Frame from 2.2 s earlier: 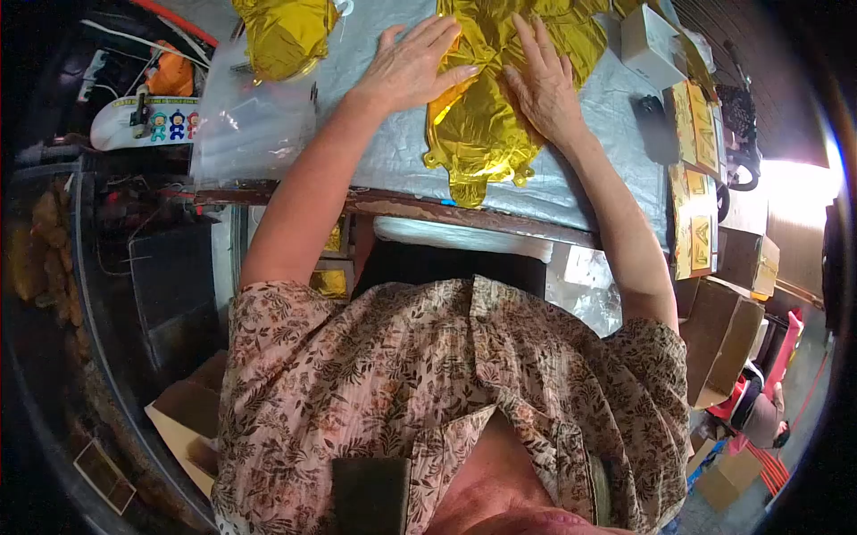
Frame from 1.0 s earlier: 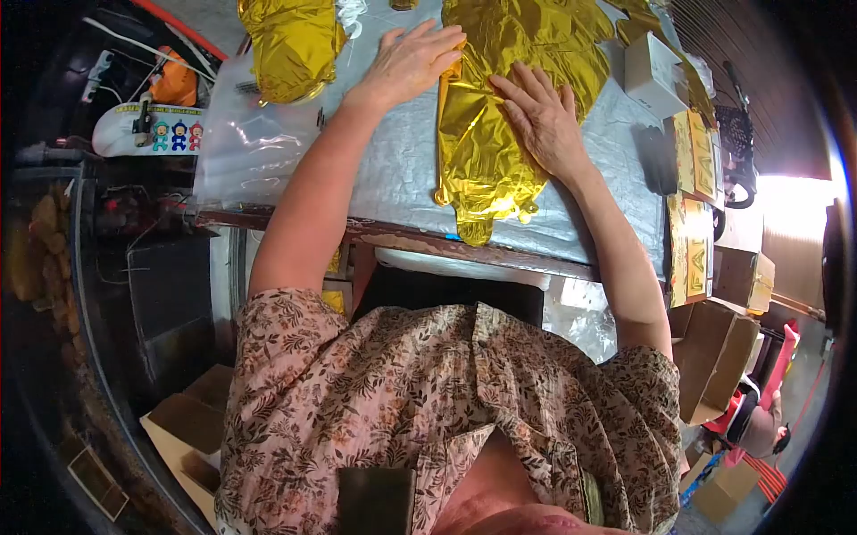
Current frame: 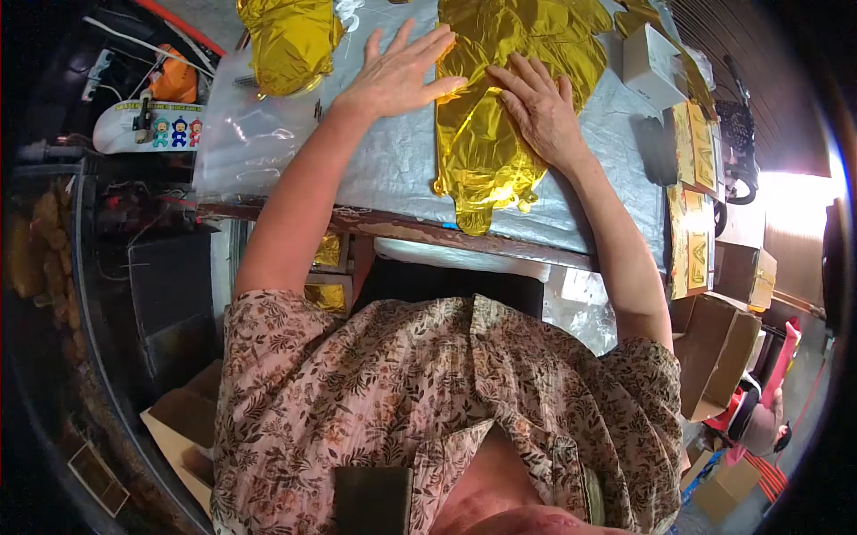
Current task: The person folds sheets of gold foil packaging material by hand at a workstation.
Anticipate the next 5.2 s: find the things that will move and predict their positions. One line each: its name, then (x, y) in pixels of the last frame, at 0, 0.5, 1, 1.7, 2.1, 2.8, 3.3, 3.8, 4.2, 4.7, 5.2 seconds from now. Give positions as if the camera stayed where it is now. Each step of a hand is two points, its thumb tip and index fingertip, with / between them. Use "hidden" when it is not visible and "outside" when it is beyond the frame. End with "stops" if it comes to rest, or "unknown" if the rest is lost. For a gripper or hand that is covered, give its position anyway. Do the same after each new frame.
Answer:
gold foil balloon sheet: (487, 83) (487, 79) (499, 73) (525, 86) (521, 85) (524, 82) (526, 83) (531, 85) (526, 84) (515, 90) (512, 92)

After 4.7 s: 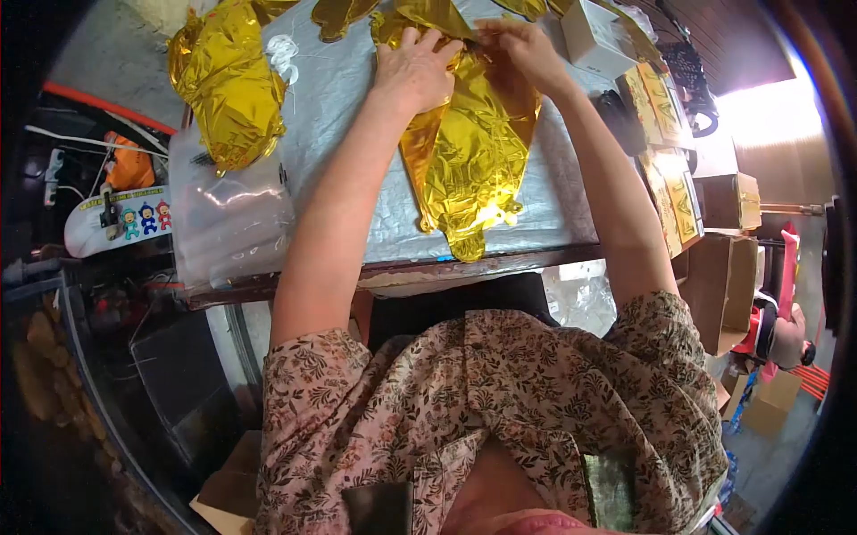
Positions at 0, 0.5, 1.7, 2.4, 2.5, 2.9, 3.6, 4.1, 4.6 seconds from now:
gold foil balloon sheet: (469, 102) (467, 104) (460, 101) (468, 106) (468, 104) (463, 102) (456, 109) (455, 110) (445, 109)
left hand: (445, 72)/(456, 40) (443, 73)/(453, 41) (440, 64)/(457, 41) (444, 64)/(455, 43) (444, 64)/(455, 44) (443, 67)/(458, 46) (448, 66)/(446, 41) (434, 71)/(439, 49) (421, 8)/outside
right hand: (498, 33)/(478, 24) (492, 53)/(461, 35) (481, 55)/(462, 41) (538, 53)/(552, 49) (538, 52)/(551, 48) (502, 18)/(504, 25) (482, 94)/(470, 51) stops

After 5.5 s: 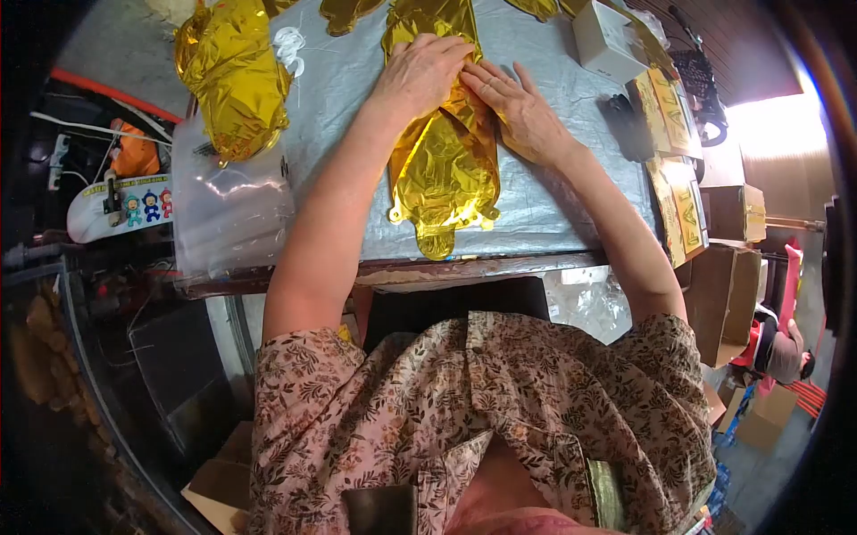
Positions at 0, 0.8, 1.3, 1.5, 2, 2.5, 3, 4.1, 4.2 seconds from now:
left hand: (454, 64)/(467, 47) (456, 67)/(476, 49) (457, 68)/(478, 49) (454, 69)/(476, 49) (444, 62)/(468, 35) (460, 44)/(477, 37) (404, 25)/(421, 9) (412, 99)/(420, 75) (412, 98)/(420, 74)
right hand: (489, 110)/(465, 72) (474, 188)/(445, 140) (475, 265)/(445, 208) (478, 234)/(449, 196) (454, 109)/(449, 70) (439, 117)/(438, 82) (431, 128)/(435, 90) (454, 143)/(439, 99) (454, 144)/(440, 98)

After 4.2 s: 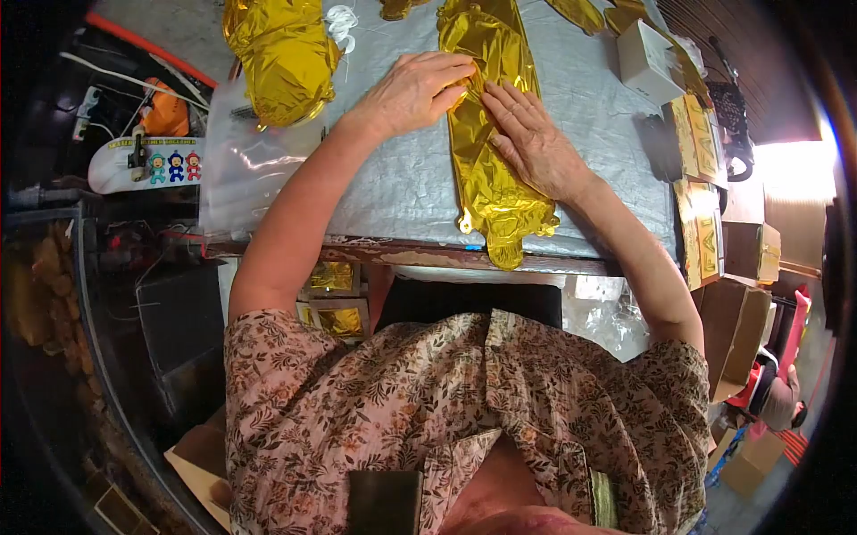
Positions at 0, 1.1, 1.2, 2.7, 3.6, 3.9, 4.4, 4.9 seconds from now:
gold foil balloon sheet: (487, 114) (494, 121) (494, 121) (498, 129) (496, 120) (494, 119) (500, 115) (499, 112)
left hand: (460, 89)/(470, 68) (508, 60)/(520, 48) (505, 59)/(519, 46) (504, 65)/(522, 54) (504, 63)/(523, 51) (507, 59)/(528, 39) (450, 109)/(484, 97) (453, 102)/(486, 85)
right hand: (496, 139)/(487, 92) (496, 157)/(488, 105) (496, 157)/(488, 105) (507, 251)/(462, 202) (545, 101)/(527, 84) (549, 102)/(528, 90) (551, 101)/(529, 90) (556, 102)/(531, 87)

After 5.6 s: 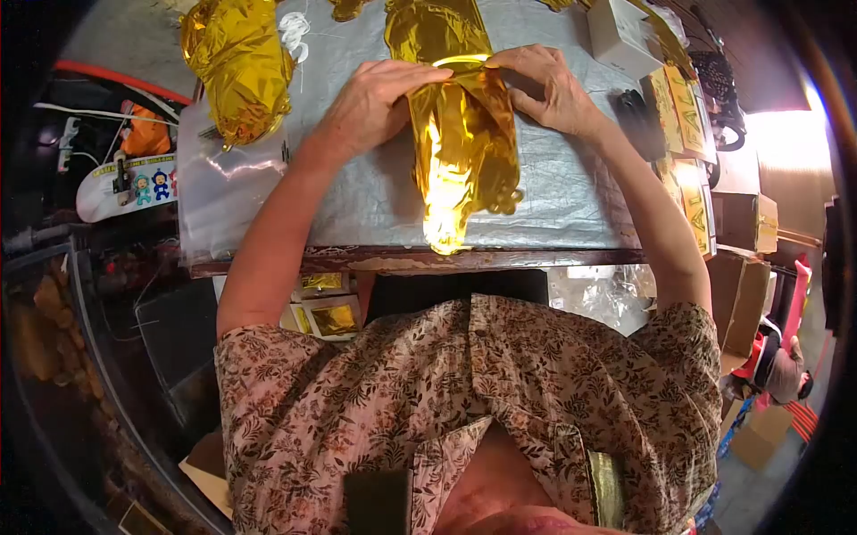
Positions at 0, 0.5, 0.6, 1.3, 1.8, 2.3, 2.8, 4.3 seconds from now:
gold foil balloon sheet: (459, 91) (451, 59) (440, 61) (446, 38) (438, 47) stops
left hand: (426, 106)/(448, 73) (401, 49)/(403, 49) (397, 52)/(406, 44) (418, 22)/(387, 60) (417, 84)/(399, 75) (406, 89)/(390, 87) (400, 85)/(390, 84) (399, 94)/(378, 99)
right hand: (518, 91)/(496, 64) (498, 55)/(488, 52) (499, 54)/(489, 52) (489, 49)/(492, 56) (489, 62)/(489, 62) (486, 69)/(486, 64) (485, 73)/(493, 67) (488, 91)/(504, 79)

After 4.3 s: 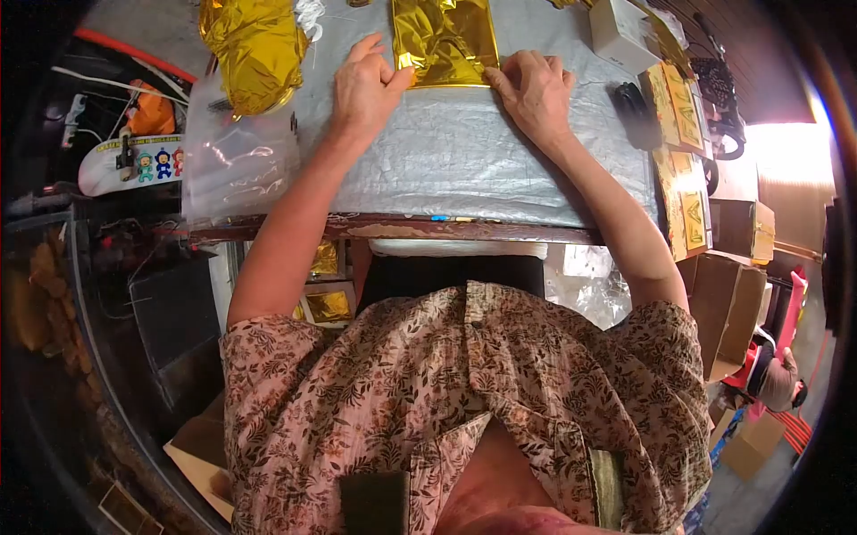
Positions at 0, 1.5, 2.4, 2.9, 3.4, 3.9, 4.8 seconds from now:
left hand: (407, 74)/(387, 78) (469, 26)/(485, 8) (428, 81)/(423, 30) stops
right hand: (491, 75)/(507, 66) (480, 81)/(474, 43) (488, 35)/(497, 20) (477, 16)/(484, 26) (478, 22)/(490, 28) (477, 19)/(484, 27) (476, 11)/(474, 21)

